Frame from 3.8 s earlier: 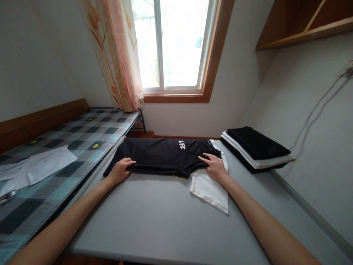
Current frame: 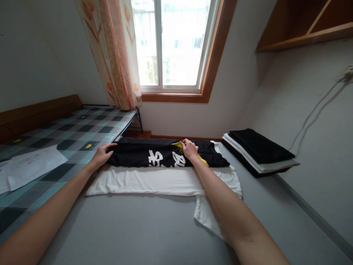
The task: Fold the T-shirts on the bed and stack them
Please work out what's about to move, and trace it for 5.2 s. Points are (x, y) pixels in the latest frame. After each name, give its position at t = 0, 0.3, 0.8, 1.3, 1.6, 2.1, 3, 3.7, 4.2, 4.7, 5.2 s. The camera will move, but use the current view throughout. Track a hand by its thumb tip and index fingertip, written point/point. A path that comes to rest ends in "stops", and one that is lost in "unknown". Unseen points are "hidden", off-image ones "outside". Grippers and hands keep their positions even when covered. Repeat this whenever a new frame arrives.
black T-shirt with yellow and white print: (165, 154) (166, 154) (166, 154) (166, 154) (166, 154) (167, 158) (168, 163) stops
left hand: (114, 151)/(117, 145) (114, 153)/(118, 148) (143, 165)/(146, 155) (110, 166)/(116, 160) (108, 162)/(113, 160) (96, 165)/(103, 164) (124, 162)/(130, 159) (138, 156)/(138, 157) (137, 154)/(138, 155) (140, 146)/(142, 143) (149, 141)/(150, 139)
right hand: (181, 143)/(182, 144) (191, 147)/(192, 147) (202, 163)/(201, 155) (225, 167)/(218, 162) (225, 165)/(219, 164) (240, 174)/(235, 174) (225, 167)/(224, 169) (222, 164)/(224, 169) (220, 163)/(222, 167) (204, 142)/(204, 140) (200, 140)/(198, 140)

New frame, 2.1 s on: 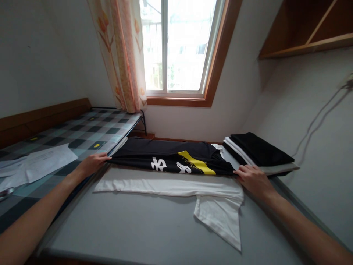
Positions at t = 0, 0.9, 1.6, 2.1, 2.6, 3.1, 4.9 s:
left hand: (106, 162)/(112, 162) (130, 160)/(135, 158) (143, 155)/(143, 156) (142, 153)/(143, 155) (145, 147)/(147, 144) (153, 142)/(154, 140) (188, 143)/(187, 137)
right hand: (240, 175)/(235, 175) (225, 168)/(224, 170) (222, 166)/(224, 170) (221, 165)/(223, 169) (205, 144)/(206, 142) (202, 143)/(200, 142) (197, 144)/(194, 142)

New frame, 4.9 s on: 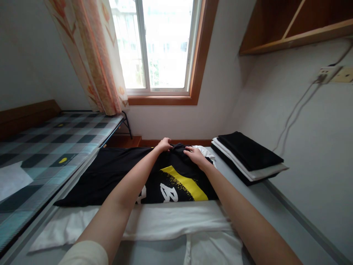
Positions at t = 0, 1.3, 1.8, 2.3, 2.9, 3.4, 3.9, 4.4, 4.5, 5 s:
left hand: (173, 148)/(172, 141) (165, 149)/(166, 148) (166, 150)/(165, 147) (164, 149)/(165, 148) (165, 152)/(167, 149) (166, 147)/(166, 144) (165, 149)/(167, 145) stops
right hand: (182, 151)/(180, 147) (195, 162)/(196, 159) (199, 168)/(196, 163) (199, 159)/(197, 159) (199, 148)/(201, 148) (194, 154)/(191, 150) (192, 155)/(191, 147) (192, 156)/(191, 150) (195, 155)/(193, 148) (188, 159)/(185, 157)

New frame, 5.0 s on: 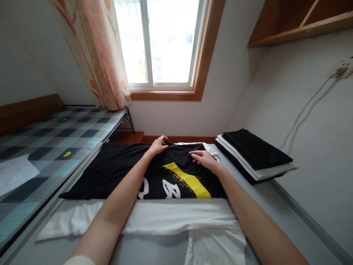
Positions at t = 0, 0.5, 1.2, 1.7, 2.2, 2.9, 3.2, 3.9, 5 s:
black T-shirt with yellow and white print: (156, 169) (156, 170) (156, 170) (157, 170) (158, 170) (159, 170) (157, 175) (155, 179) (156, 179)
left hand: (167, 147)/(168, 140) (179, 150)/(175, 151) (157, 143)/(157, 142) (116, 146)/(120, 145) (111, 143)/(114, 144) (104, 143)/(106, 142) (87, 163)/(93, 163) (81, 183)/(87, 184) (94, 168)/(95, 164)
right hand: (191, 155)/(188, 154) (190, 155)/(187, 155) (187, 160)/(183, 158) (187, 159)/(183, 158) (191, 153)/(188, 151) (200, 144)/(199, 143) (215, 161)/(211, 158) (221, 170)/(216, 170) (218, 176)/(213, 173)

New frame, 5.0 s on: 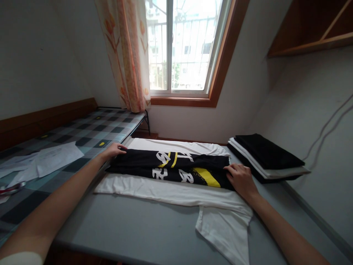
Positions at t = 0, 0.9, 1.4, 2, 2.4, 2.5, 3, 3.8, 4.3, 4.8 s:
left hand: (127, 153)/(127, 150) (131, 162)/(133, 156) (122, 157)/(126, 159) (142, 163)/(146, 161) (176, 167)/(178, 164) (178, 166)/(180, 165) (180, 165)/(180, 166) (183, 165)/(181, 167) (173, 158)/(168, 149) (143, 151)/(141, 145)
right hand: (229, 172)/(224, 169) (228, 172)/(225, 168) (227, 168)/(225, 168) (201, 170)/(199, 167) (186, 166)/(185, 165) (187, 166)/(186, 166) (201, 164)/(197, 166) (215, 158)/(213, 156) (204, 163)/(210, 156) (207, 163)/(213, 157)

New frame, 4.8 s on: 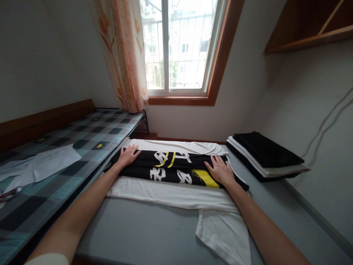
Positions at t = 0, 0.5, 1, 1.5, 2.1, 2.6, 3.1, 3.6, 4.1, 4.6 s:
black T-shirt with yellow and white print: (171, 167) (171, 168) (172, 167) (172, 167) (171, 167) (189, 168) stops
left hand: (140, 152)/(139, 146) (122, 162)/(126, 158) (113, 172)/(118, 173) (109, 164)/(110, 163) (117, 160)/(116, 159) (162, 169)/(167, 167) (163, 171)/(164, 172) (170, 160)/(166, 162) (163, 154)/(167, 150) (163, 155)/(171, 153)

